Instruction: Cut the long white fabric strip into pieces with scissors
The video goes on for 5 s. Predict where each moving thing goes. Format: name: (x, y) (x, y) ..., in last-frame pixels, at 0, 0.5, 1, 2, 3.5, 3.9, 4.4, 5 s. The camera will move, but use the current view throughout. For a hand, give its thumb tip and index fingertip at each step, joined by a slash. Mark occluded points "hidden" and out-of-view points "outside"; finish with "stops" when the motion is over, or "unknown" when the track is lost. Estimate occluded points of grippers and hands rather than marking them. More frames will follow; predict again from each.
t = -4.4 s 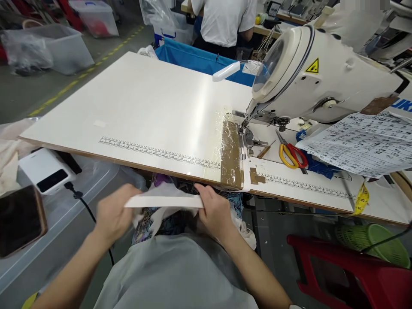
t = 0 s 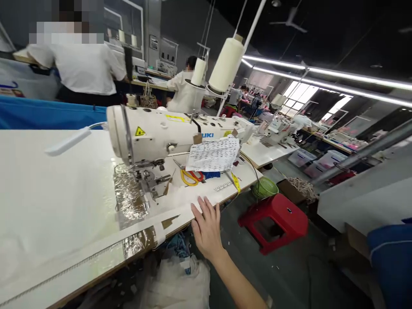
white fabric strip: (103, 245) (128, 230) (76, 255) outside outside outside outside outside
right hand: (195, 219)/(189, 204) (205, 203)/(202, 194) (176, 228)/(169, 213) (146, 303)/outside outside/(139, 305) outside outside/(156, 305) (151, 296)/(174, 293)

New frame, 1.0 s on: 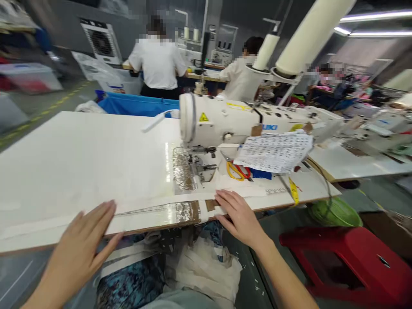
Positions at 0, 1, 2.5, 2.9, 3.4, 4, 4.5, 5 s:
white fabric strip: (148, 206) (166, 272) (166, 284) (166, 291) (167, 280) (170, 282) (171, 284) (174, 278)
right hand: (217, 215)/(213, 199) (189, 265)/(191, 275) (173, 261)/(183, 263) (167, 270)/(180, 270) (178, 264)/(195, 271) (193, 261)/(211, 271) (194, 267)/(211, 276) (205, 266)/(222, 277)

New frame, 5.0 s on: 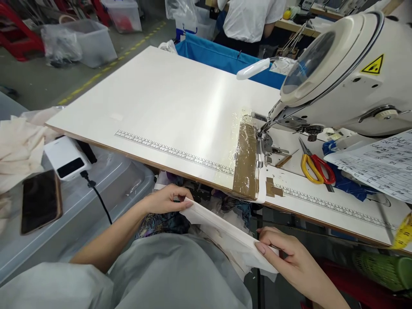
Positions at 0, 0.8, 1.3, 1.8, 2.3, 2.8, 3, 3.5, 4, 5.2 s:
red and yellow scissors: (314, 165) (323, 165) (321, 182) (262, 230) (254, 229) (246, 229) (243, 231) (243, 232) (240, 229) (316, 169)
white fabric strip: (222, 232) (248, 219) (200, 223) (206, 227) (205, 227) (210, 226) (210, 228) (212, 228) (211, 229) (202, 224)
left hand: (194, 203)/(191, 208) (218, 194)/(223, 198) (213, 194)/(219, 197) (220, 213)/(221, 216) (220, 216)/(215, 222) (219, 217)/(214, 223) (219, 221)/(215, 225) (219, 221)/(210, 226) (217, 220)/(214, 228) (197, 215)/(199, 217)
right hand: (257, 242)/(269, 261) (319, 187)/(313, 179) (317, 190)/(325, 187) (258, 235)/(277, 236) (262, 233)/(271, 233) (249, 233)/(259, 234) (249, 236)/(256, 236) (249, 234)/(257, 240) (246, 236)/(253, 236) (320, 175)/(324, 182)

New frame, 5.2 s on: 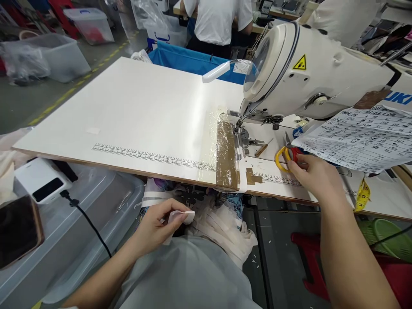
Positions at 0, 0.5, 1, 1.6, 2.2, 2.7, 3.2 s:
white fabric strip: (182, 218) (157, 237) (162, 205) (168, 194) stops
white fabric strip: hidden hidden hidden hidden (218, 239) (213, 254) (214, 169)
left hand: (184, 213)/(186, 215) (136, 247)/(141, 256) (137, 196)/(147, 185) (158, 200)/(162, 189) (208, 241)/(212, 246) (235, 240)/(225, 251) unknown
right hand: (287, 159)/(292, 164) (178, 215)/(177, 208) (199, 206)/(189, 192) (234, 226)/(232, 229) (233, 228)/(232, 234) (233, 227)/(225, 226) (320, 185)/(309, 183)

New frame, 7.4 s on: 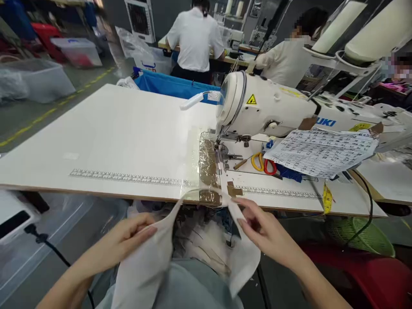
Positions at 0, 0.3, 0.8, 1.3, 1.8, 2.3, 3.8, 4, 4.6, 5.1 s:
white fabric strip: (201, 191) (196, 245) (193, 255) (190, 251) (194, 246) (197, 250) (195, 245) (201, 245) (200, 234) (170, 214)
right hand: (240, 216)/(230, 206) (221, 244)/(202, 234) (203, 261)/(209, 273) (199, 236)/(207, 245) (199, 232)/(204, 237) (197, 235)/(206, 240) (217, 238)/(228, 251) (227, 239)/(237, 253) (229, 241)/(234, 252) (240, 205)/(233, 203)

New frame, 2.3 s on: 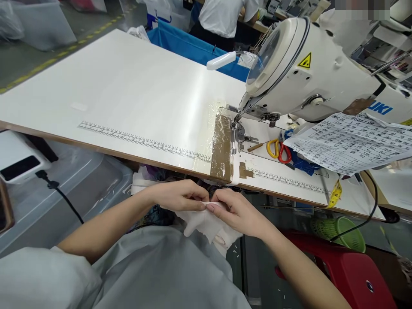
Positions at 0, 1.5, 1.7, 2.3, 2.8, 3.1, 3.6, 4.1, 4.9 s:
red and yellow scissors: (279, 149) (279, 149) (279, 149) (279, 149) (279, 149) (277, 148) (270, 198) (231, 207) (225, 208)
white fabric strip: (207, 217) (204, 214) (210, 214) (208, 205) (188, 179) (194, 185) (188, 196) (188, 203) (192, 204)
left hand: (210, 209)/(198, 211) (184, 202)/(177, 209) (180, 197)/(179, 202) (179, 178)/(177, 183) (173, 154)/(178, 164) (199, 177)/(205, 183) (198, 189)/(197, 196) (200, 197)/(199, 203) (204, 200)/(197, 208)
right hand: (208, 205)/(215, 211) (226, 210)/(235, 224) (237, 212)/(243, 227) (236, 215)/(238, 225) (252, 185)/(244, 182) (276, 147)/(280, 150) (259, 199)/(265, 196) (223, 212)/(241, 210) (228, 207)/(236, 209)

